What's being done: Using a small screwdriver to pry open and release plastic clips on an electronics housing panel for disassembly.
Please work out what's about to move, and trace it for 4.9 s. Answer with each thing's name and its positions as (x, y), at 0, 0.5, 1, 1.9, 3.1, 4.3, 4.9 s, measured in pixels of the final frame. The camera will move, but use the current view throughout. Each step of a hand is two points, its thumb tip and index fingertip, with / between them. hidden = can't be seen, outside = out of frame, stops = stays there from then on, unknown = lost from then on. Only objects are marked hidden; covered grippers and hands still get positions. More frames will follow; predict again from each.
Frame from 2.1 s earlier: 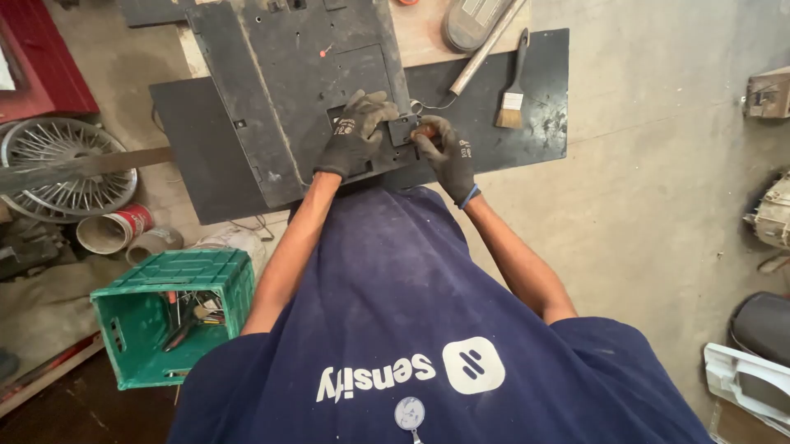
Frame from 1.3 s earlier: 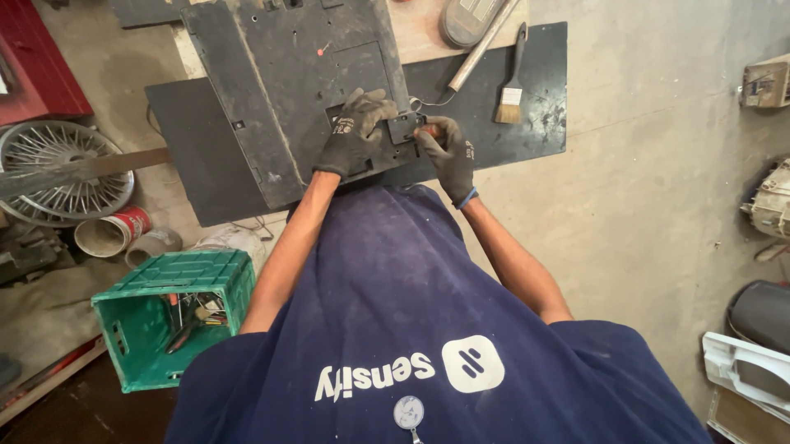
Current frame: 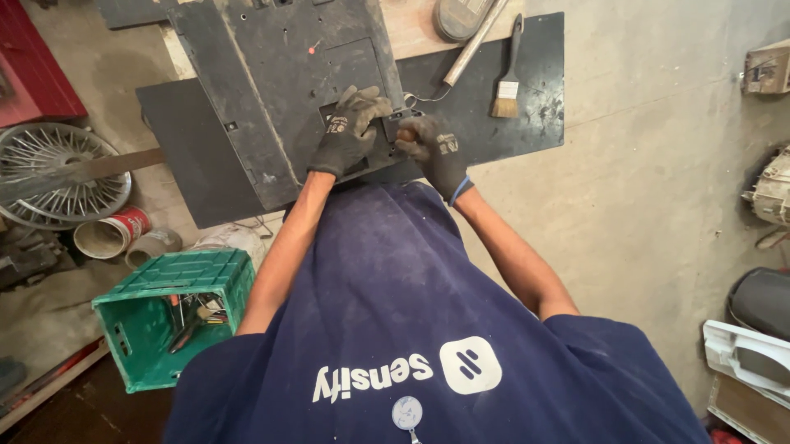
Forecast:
left hand: (375, 128)/(391, 110) (377, 125)/(393, 108) (380, 125)/(393, 108) (379, 88)/(370, 65) (333, 23)/outside (421, 151)/(428, 132) (425, 127)/(410, 112)
right hand: (391, 142)/(398, 124) (399, 138)/(405, 116) (400, 143)/(404, 122) (381, 133)/(382, 141) (419, 131)/(413, 126) (413, 141)/(430, 102) (420, 134)/(425, 122)

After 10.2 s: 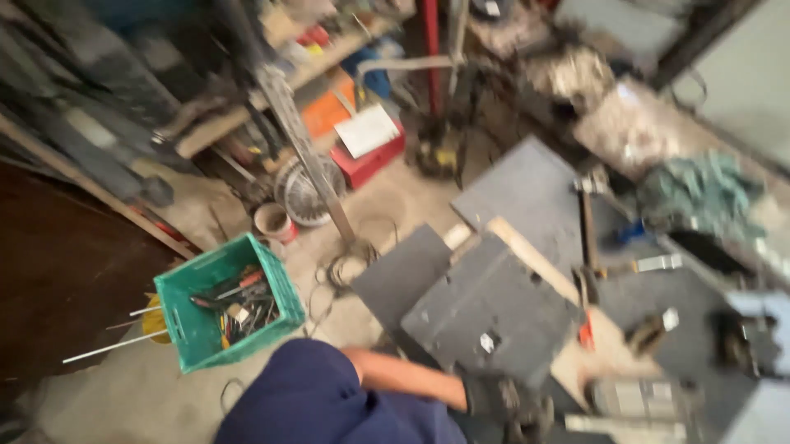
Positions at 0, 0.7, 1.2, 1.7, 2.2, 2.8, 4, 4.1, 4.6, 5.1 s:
small red-handled screwdriver: hidden (538, 424) (528, 409) (524, 405) (514, 401) hidden hidden hidden hidden hidden
left hand: (518, 412)/(525, 420) (497, 401)/(502, 400) (506, 386)/(506, 376) (507, 374)/(515, 379) (512, 376)/(513, 379) (528, 423)/(541, 403) (532, 389)/(530, 380) (532, 382)/(529, 374) (539, 385)/(528, 383) (534, 400)/(523, 395)
right hand: (508, 407)/(548, 396) (537, 422)/(551, 421) (527, 405)/(538, 402) (518, 401)/(530, 399) (508, 399)/(524, 394) (514, 402)/(518, 398) (528, 401)/(538, 383) (525, 399)/(541, 386) (516, 399)/(514, 404) (522, 405)/(523, 410)

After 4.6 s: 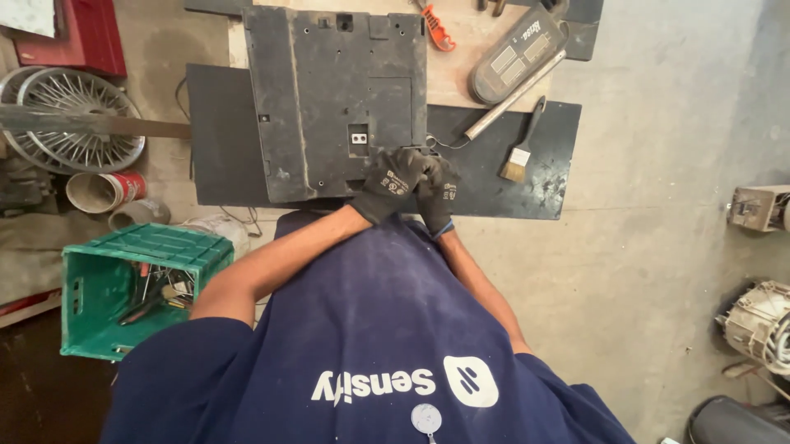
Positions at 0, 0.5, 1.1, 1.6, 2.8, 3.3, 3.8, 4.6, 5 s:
left hand: (422, 150)/(414, 154) (433, 156)/(422, 159) (439, 166)/(429, 160) (436, 182)/(419, 178) (372, 124)/(368, 91) (370, 124)/(366, 89) (369, 123)/(364, 86) (375, 120)/(369, 84) (373, 127)/(368, 91)
right hand: (417, 171)/(418, 177) (426, 170)/(430, 172) (432, 168)/(430, 163) (418, 173)/(419, 164) (419, 178)/(423, 176) (420, 170)/(423, 170) (422, 170)/(428, 172) (419, 174)/(425, 177) (418, 168)/(433, 171)

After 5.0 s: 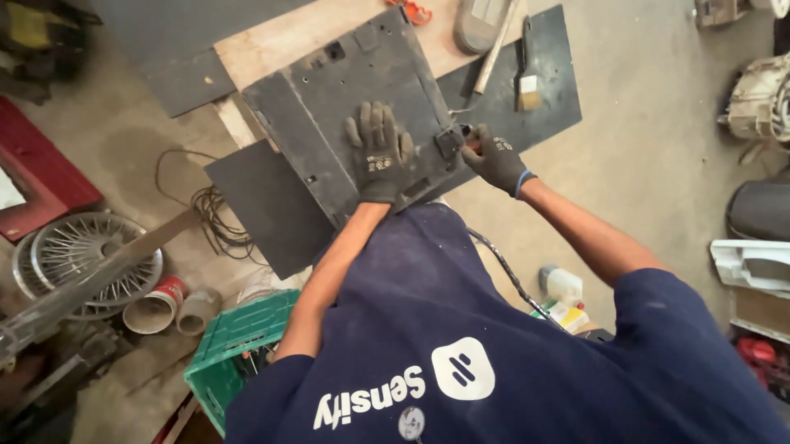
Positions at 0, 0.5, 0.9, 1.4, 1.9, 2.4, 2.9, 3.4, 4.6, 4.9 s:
small red-handled screwdriver: (470, 143) (472, 147) (463, 142) (461, 138) (466, 142) (463, 140) (450, 131) hidden hidden hidden
right hand: (460, 151)/(471, 146) (467, 148)/(478, 152) (467, 147)/(466, 148) (454, 151)/(467, 144) (461, 144)/(464, 138) (457, 140)/(460, 136) (441, 138)/(455, 138) (438, 137)/(452, 143) (447, 135)/(453, 130) (442, 140)/(450, 131)

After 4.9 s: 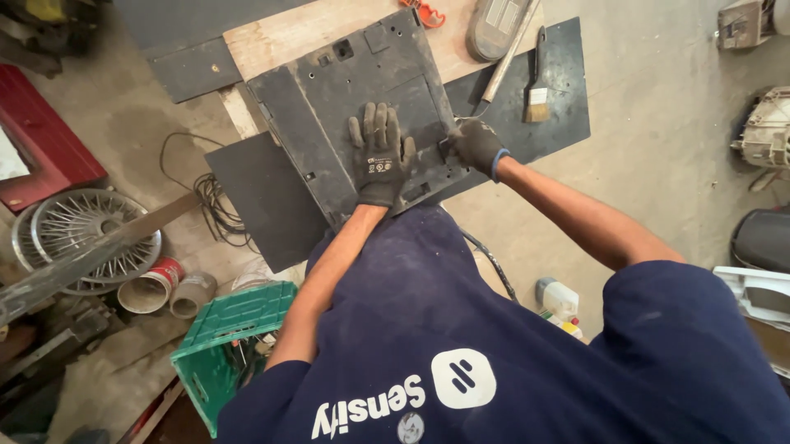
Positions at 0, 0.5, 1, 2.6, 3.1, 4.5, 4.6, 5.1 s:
left hand: (410, 141)/(389, 108) (411, 140)/(391, 107) (411, 136)/(393, 106) (410, 135)/(394, 103) (431, 152)/(428, 125) (450, 153)/(435, 132) (448, 146)/(431, 122) (443, 137)/(426, 122)
right hand: (445, 148)/(454, 140) (446, 142)/(454, 136) (447, 153)/(451, 147) (443, 149)/(446, 133) (448, 154)/(455, 139) (448, 156)/(433, 142) (445, 155)/(432, 137) (452, 143)/(448, 135)

